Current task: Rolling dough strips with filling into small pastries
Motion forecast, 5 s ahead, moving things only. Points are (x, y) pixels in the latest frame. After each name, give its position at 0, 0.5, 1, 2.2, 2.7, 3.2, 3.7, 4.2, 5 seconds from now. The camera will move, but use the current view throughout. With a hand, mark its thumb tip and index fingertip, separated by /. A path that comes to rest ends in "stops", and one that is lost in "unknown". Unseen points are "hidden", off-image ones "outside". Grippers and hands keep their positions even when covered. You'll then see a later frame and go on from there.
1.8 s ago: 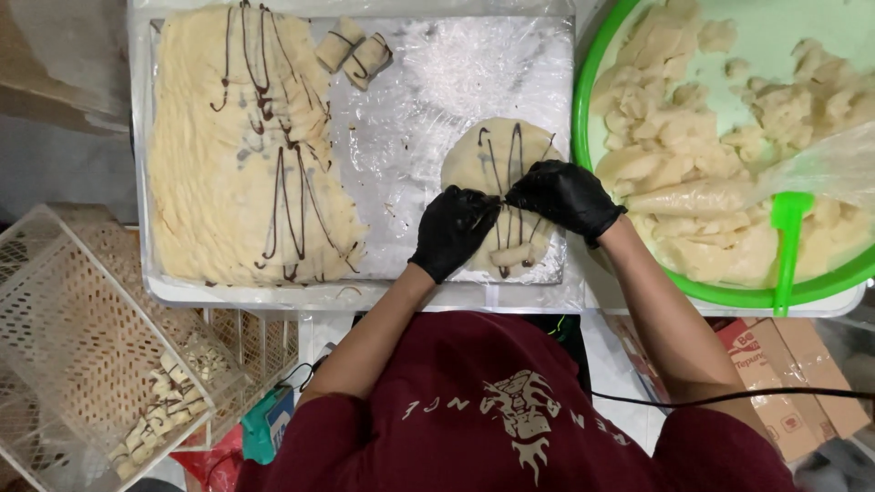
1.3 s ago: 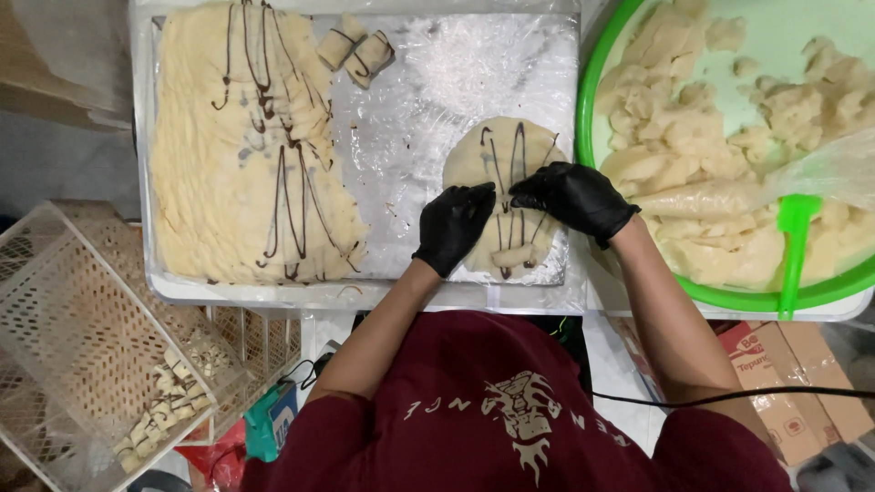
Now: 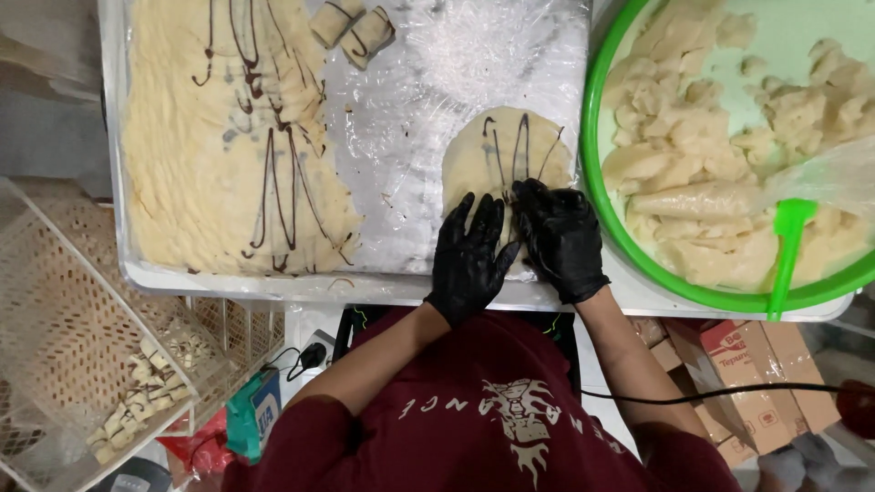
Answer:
left hand: (518, 242)/(504, 205) (518, 244)/(493, 197) (532, 247)/(503, 195) (534, 242)/(521, 199) (489, 223)/(483, 214) (488, 159)/(496, 138) (426, 172)/(423, 149) (452, 191)/(454, 178) (511, 207)/(512, 186)
right hand: (514, 212)/(521, 187) (520, 209)/(531, 189) (519, 199)/(538, 183) (529, 196)/(547, 199) (527, 217)/(531, 205) (488, 222)/(516, 204) (459, 228)/(475, 210) (480, 206)/(493, 207) (518, 196)/(524, 197)

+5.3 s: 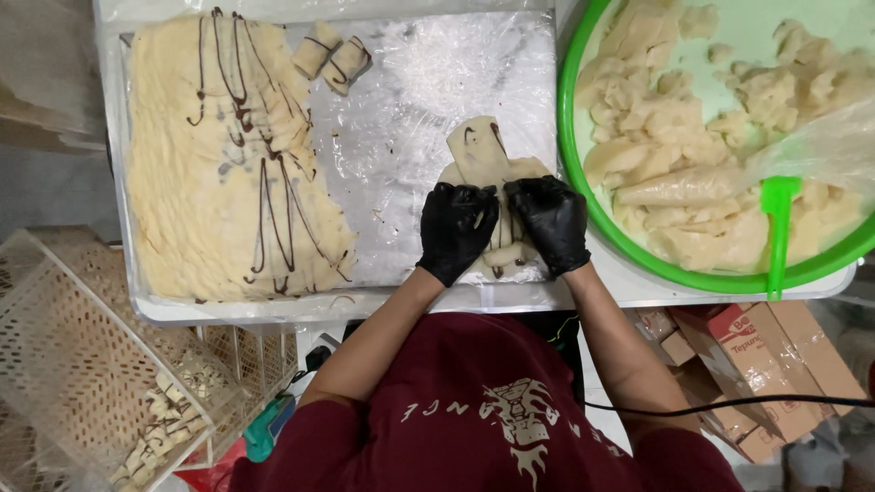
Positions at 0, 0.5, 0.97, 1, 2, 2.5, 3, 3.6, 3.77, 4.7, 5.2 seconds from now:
left hand: (497, 203)/(497, 194) (492, 203)/(487, 199) (498, 212)/(499, 193) (500, 213)/(500, 193) (474, 185)/(472, 166) (467, 146)/(444, 129) (454, 139)/(446, 124) (493, 197)/(481, 190) (508, 208)/(499, 191) (511, 216)/(505, 187) (489, 209)/(493, 190)
right hand: (507, 193)/(516, 191) (483, 168)/(503, 179) (490, 161)/(503, 158) (490, 162)/(503, 157) (504, 206)/(506, 184) (485, 213)/(494, 192) (488, 202)/(508, 197) (501, 178)/(515, 163) (511, 148)/(508, 128) (513, 192)/(510, 163) (505, 214)/(498, 180)

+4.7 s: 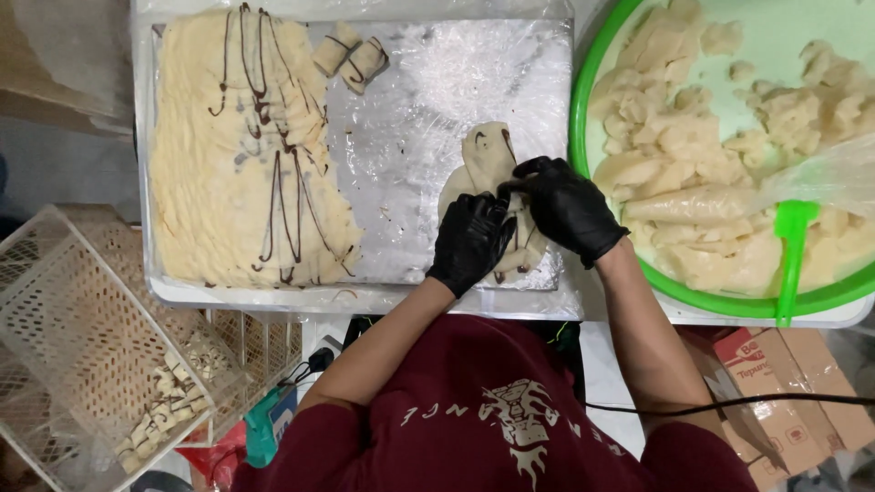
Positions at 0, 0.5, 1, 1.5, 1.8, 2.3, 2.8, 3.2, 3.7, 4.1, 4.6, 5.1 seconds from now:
chocolate-striped dough wrapper with filling: (488, 161) (492, 162) (489, 154) (489, 142) (486, 143) (486, 117) (428, 61) (410, 77) stops
chocolate-striped dough wrapper with filling: (521, 242) (521, 242) (521, 242) (521, 242) (521, 242) (521, 242) (521, 242) (511, 249) (503, 244) (499, 233) (498, 228) (491, 231)
left hand: (515, 221)/(510, 192) (493, 213)/(498, 194) (485, 182)/(488, 162) (486, 169)/(487, 146) (486, 171)/(485, 153) (474, 123)/(478, 96) (439, 74)/(430, 48) (486, 217)/(487, 188) (512, 284)/(517, 259) (513, 274)/(511, 259) (506, 266)/(509, 244) (486, 241)/(486, 229)
right hand: (517, 198)/(516, 168) (508, 219)/(503, 185) (497, 171)/(507, 156) (497, 166)/(502, 144) (495, 155)/(497, 134) (492, 104)/(497, 87) (587, 179)/(598, 180) (548, 268)/(551, 258) (522, 276)/(525, 257) (528, 277)/(523, 253) (514, 262)/(515, 244) (517, 245)/(523, 227)

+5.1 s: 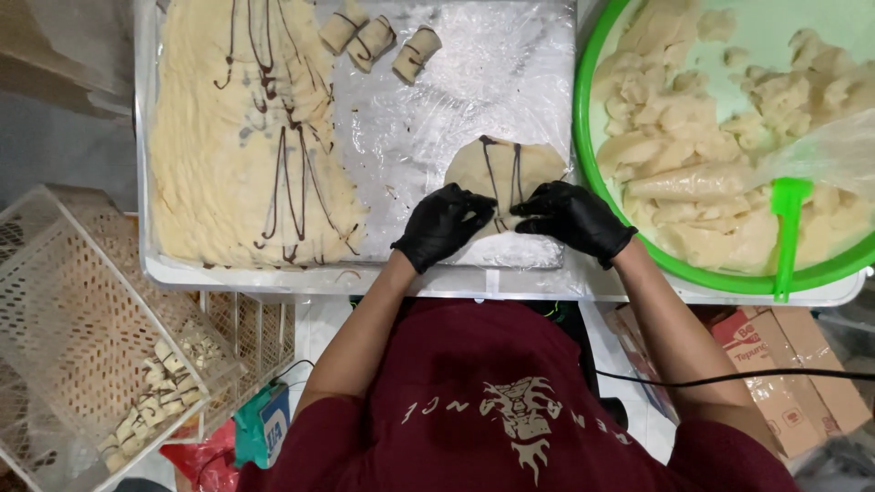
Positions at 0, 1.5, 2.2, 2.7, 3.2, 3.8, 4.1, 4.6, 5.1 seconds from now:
chocolate-striped dough wrapper with filling: (505, 183) (507, 179) (506, 181) (506, 182) (487, 188) (492, 186) (492, 195) (490, 198) (497, 196)
left hand: (490, 215)/(490, 204) (527, 261)/(510, 216) (537, 256)/(527, 217) (530, 257)/(520, 221) (475, 235)/(476, 223) (489, 194)/(490, 177) (508, 151)/(488, 145) (512, 139)/(493, 129) (502, 181)/(505, 161)
right hand: (521, 219)/(527, 201) (520, 245)/(518, 213) (553, 223)/(556, 204) (550, 214)/(550, 197) (520, 230)/(524, 212) (508, 235)/(511, 217) (510, 230)/(514, 212) (516, 230)/(522, 212) (519, 229)/(528, 214)

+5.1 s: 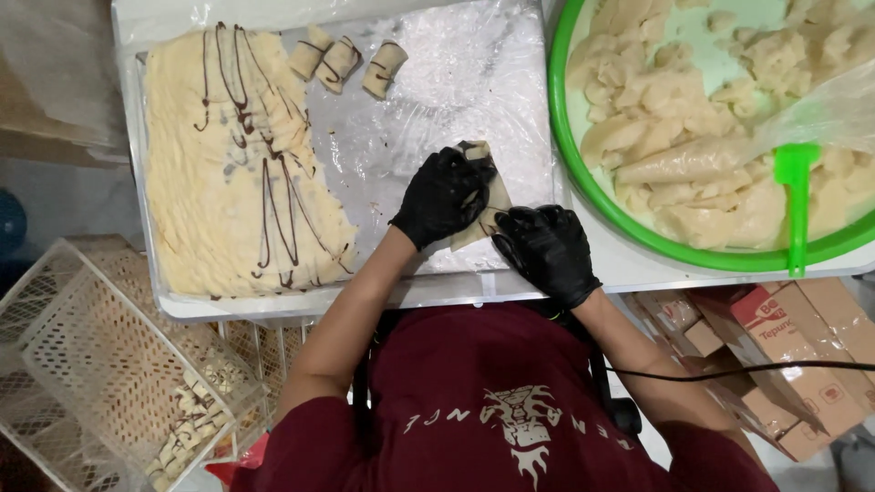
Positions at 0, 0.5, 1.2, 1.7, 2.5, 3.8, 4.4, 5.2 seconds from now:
chocolate-striped dough wrapper with filling: (485, 200) (468, 188) (480, 186) (474, 180) (474, 180) (482, 184) (471, 170) (475, 158)
left hand: (486, 185)/(487, 165) (426, 213)/(429, 197) (472, 190)/(471, 172) (494, 232)/(492, 214) (495, 235)/(492, 218) (485, 236)/(489, 221) (480, 209)/(479, 192) (469, 178)/(466, 155)
right hand: (505, 234)/(512, 218) (466, 229)/(474, 213) (486, 230)/(498, 218) (497, 230)/(513, 221) (485, 196)/(513, 197) (512, 216)/(514, 201) (493, 179)/(492, 162) (476, 177)/(474, 157)

